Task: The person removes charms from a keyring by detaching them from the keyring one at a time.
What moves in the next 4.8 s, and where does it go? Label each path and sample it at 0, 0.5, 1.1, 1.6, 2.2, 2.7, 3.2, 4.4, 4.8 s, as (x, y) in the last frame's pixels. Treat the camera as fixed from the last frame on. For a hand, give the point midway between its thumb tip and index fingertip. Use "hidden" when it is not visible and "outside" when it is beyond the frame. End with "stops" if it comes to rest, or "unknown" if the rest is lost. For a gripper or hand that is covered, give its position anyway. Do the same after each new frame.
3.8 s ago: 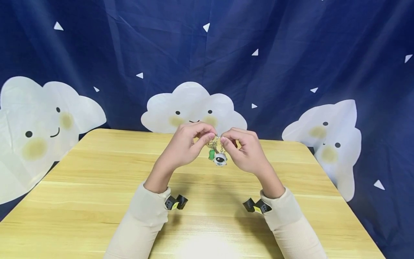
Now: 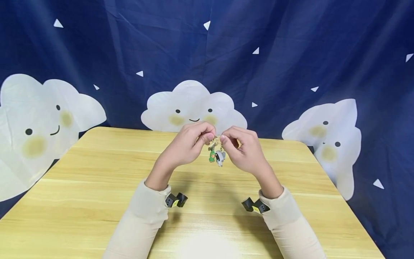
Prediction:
right hand: (221, 140) (223, 140) (226, 135) (226, 134) (227, 134) (228, 135) (227, 133) (223, 135) (222, 134)

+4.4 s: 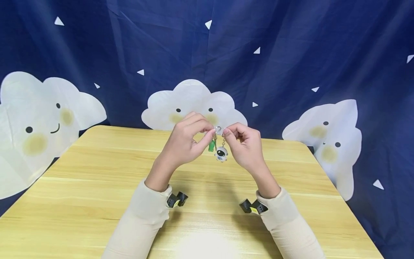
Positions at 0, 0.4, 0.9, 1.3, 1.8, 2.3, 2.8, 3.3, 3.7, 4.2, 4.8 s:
right hand: (224, 134) (223, 134) (221, 134) (221, 134) (221, 135) (221, 136) (219, 136) (218, 138) (214, 139) (217, 138) (228, 145)

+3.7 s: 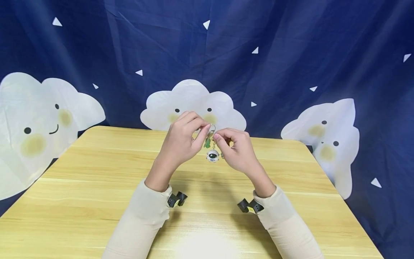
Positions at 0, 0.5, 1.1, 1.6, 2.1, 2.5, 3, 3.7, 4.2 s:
white astronaut charm: (213, 155) (214, 154) (225, 154) (232, 165) (237, 165) stops
right hand: (213, 138) (216, 137) (226, 144) (235, 153) (236, 151) (233, 148) (233, 149) (235, 145) (230, 138)

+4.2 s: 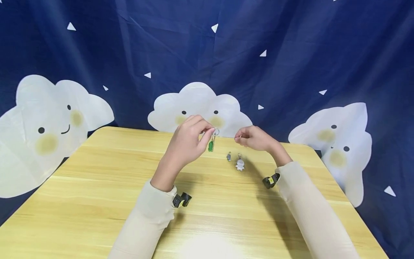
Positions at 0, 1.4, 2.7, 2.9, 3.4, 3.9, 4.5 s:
keyring with green and metal charms: (212, 140) (218, 144) (219, 148) (217, 149) (216, 151) (218, 153) (212, 151)
left hand: (212, 131) (216, 136) (214, 138) (211, 139) (209, 141) stops
right hand: (236, 141) (224, 138) (224, 141) (223, 142) (222, 145) stops

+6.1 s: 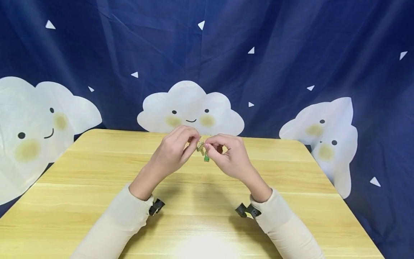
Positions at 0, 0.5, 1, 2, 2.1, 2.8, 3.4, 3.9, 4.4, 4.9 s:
left hand: (196, 138) (193, 141) (194, 143) (196, 144) (196, 144) (201, 145) (201, 141) (201, 142) (202, 144) (199, 139)

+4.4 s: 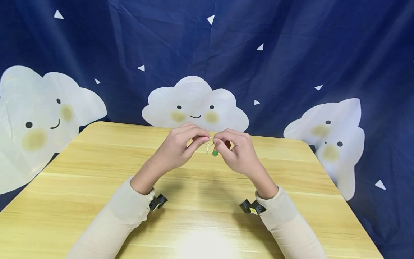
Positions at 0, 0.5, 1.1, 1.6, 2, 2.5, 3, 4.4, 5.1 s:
left hand: (207, 140) (205, 135) (206, 137) (206, 138) (206, 135) stops

